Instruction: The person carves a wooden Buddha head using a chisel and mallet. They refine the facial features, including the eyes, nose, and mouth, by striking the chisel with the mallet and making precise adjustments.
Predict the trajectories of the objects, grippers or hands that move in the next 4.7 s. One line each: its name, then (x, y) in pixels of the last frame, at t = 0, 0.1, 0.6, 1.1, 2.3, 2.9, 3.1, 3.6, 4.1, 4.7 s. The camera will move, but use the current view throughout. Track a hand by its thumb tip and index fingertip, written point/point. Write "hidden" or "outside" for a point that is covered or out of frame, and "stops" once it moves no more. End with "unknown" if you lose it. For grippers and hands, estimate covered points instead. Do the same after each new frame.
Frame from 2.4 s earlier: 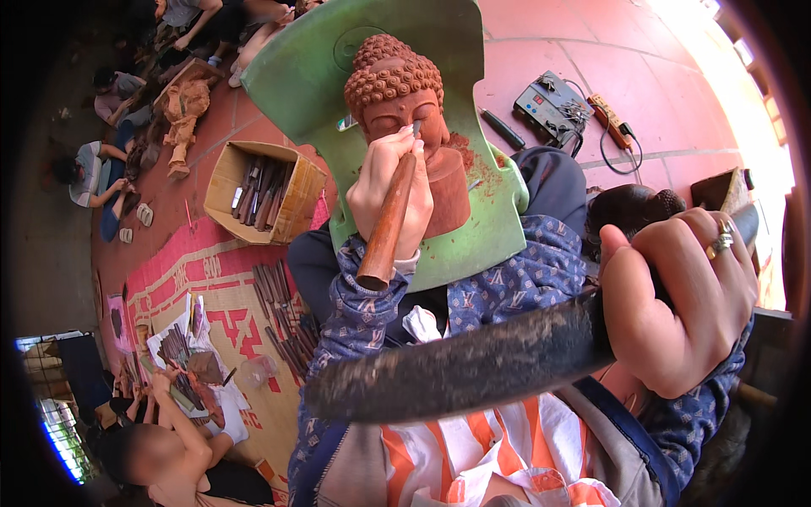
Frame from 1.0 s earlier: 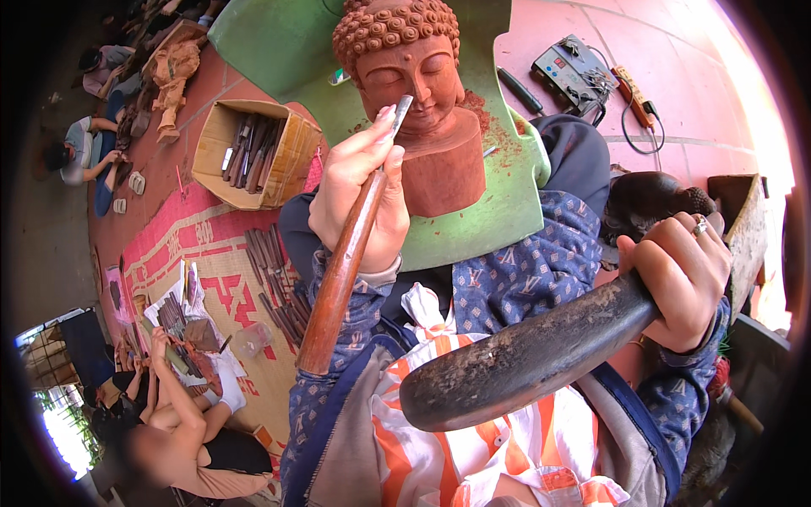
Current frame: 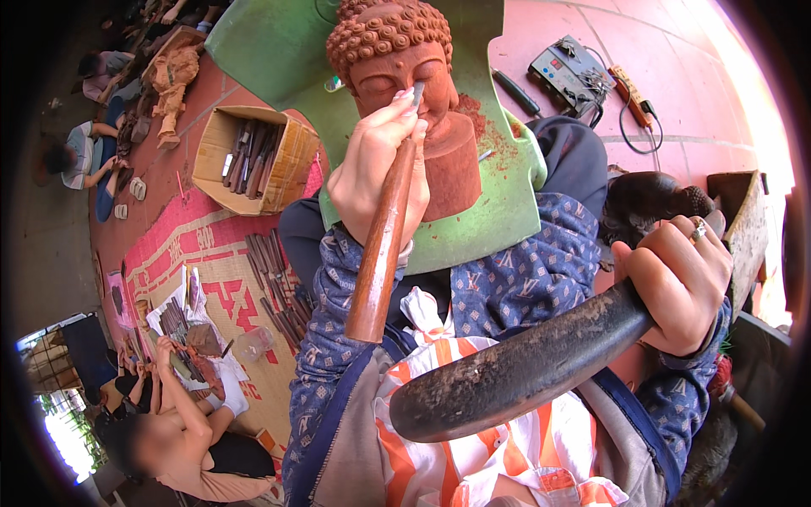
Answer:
narrow chisel with reddish wooden handle: (388, 222) (388, 219) (365, 196) (365, 198) (391, 197) (383, 191) (368, 191) (183, 283) (320, 249) (364, 216)
dark wooden bar mallet: (551, 351) (550, 356) (556, 369) (536, 420) (552, 341) (559, 419) (554, 412) (660, 192) (642, 175) (636, 179)
left hand: (421, 122)/(409, 115) (423, 119)/(409, 114) (411, 105)/(403, 100) (417, 109)/(402, 109) (423, 111)/(411, 108) (420, 104)/(407, 102) (406, 110)/(395, 108) (203, 222)/(205, 220) (372, 179)/(345, 170) (414, 120)/(397, 118)
right hand: (627, 275)/(632, 250) (631, 280)/(635, 249) (665, 228)/(716, 259) (688, 235)/(709, 263) (656, 270)/(685, 292) (677, 267)/(713, 276) (671, 267)/(695, 273) (611, 217)/(623, 212) (590, 208)/(603, 211) (587, 214)/(600, 214)

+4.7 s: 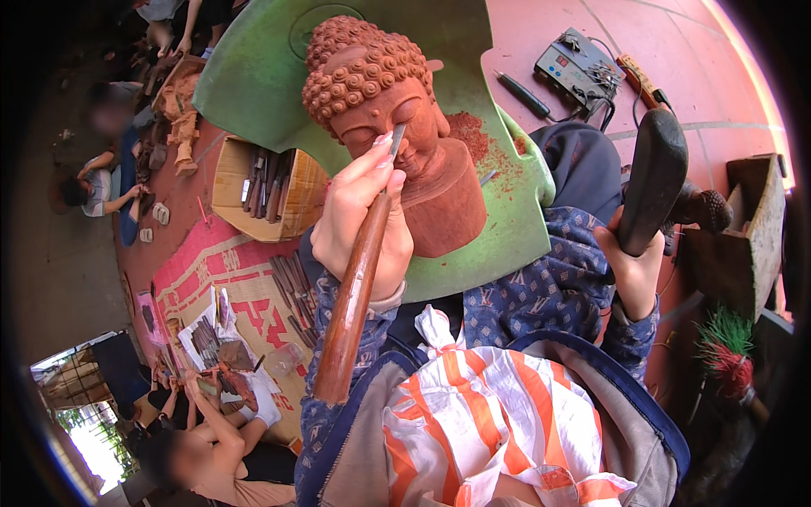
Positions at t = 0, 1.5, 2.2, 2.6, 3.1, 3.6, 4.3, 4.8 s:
narrow chisel with reddish wooden handle: (362, 266) (281, 360) (234, 253) (299, 336) (304, 332) stops
dark wooden bar mallet: (649, 190) (694, 139) (659, 182) (612, 173) (591, 153) (603, 138) stops
left hand: (403, 164)/(384, 165) (319, 275)/(289, 271) (242, 263)/(251, 257) (311, 338)/(314, 345) (326, 337)/(330, 339) (351, 350)/(341, 350) (337, 325)/(328, 321) (376, 336)/(369, 339)
right hand: (598, 231)/(611, 230) (701, 185)/(714, 130) (612, 217)/(621, 214) (594, 198)/(601, 199) (589, 189)/(596, 183) (604, 174)/(613, 175) (607, 170)/(615, 170) (607, 165)/(615, 167)

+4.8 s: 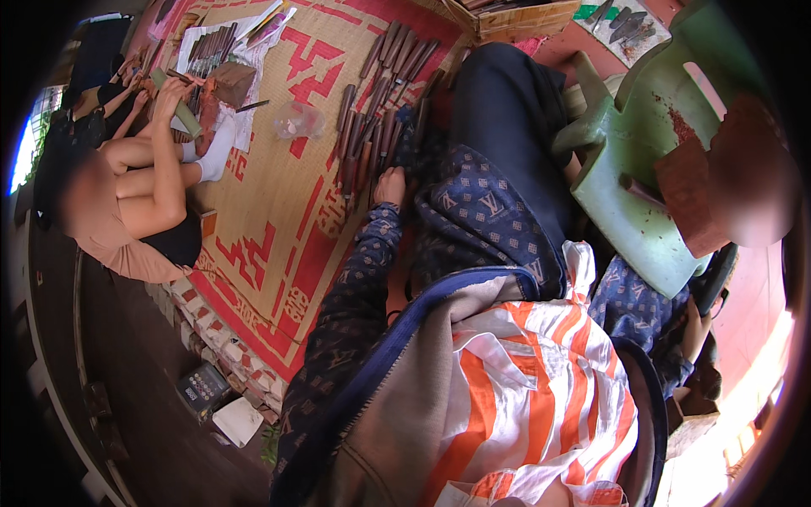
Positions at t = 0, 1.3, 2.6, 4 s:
dark wooden bar mallet: (711, 284) (713, 279) (629, 408) (617, 422)
wide flat chisel with brown handle: hidden (693, 45) (699, 380) (704, 367)
left hand: (410, 181)/(400, 177) (683, 157)/(696, 69) (694, 412)/(704, 346) (686, 420)/(698, 350)
right hand: (694, 294)/(692, 300) (693, 292)/(692, 296) (672, 370)/(668, 385) (661, 380)/(660, 396)

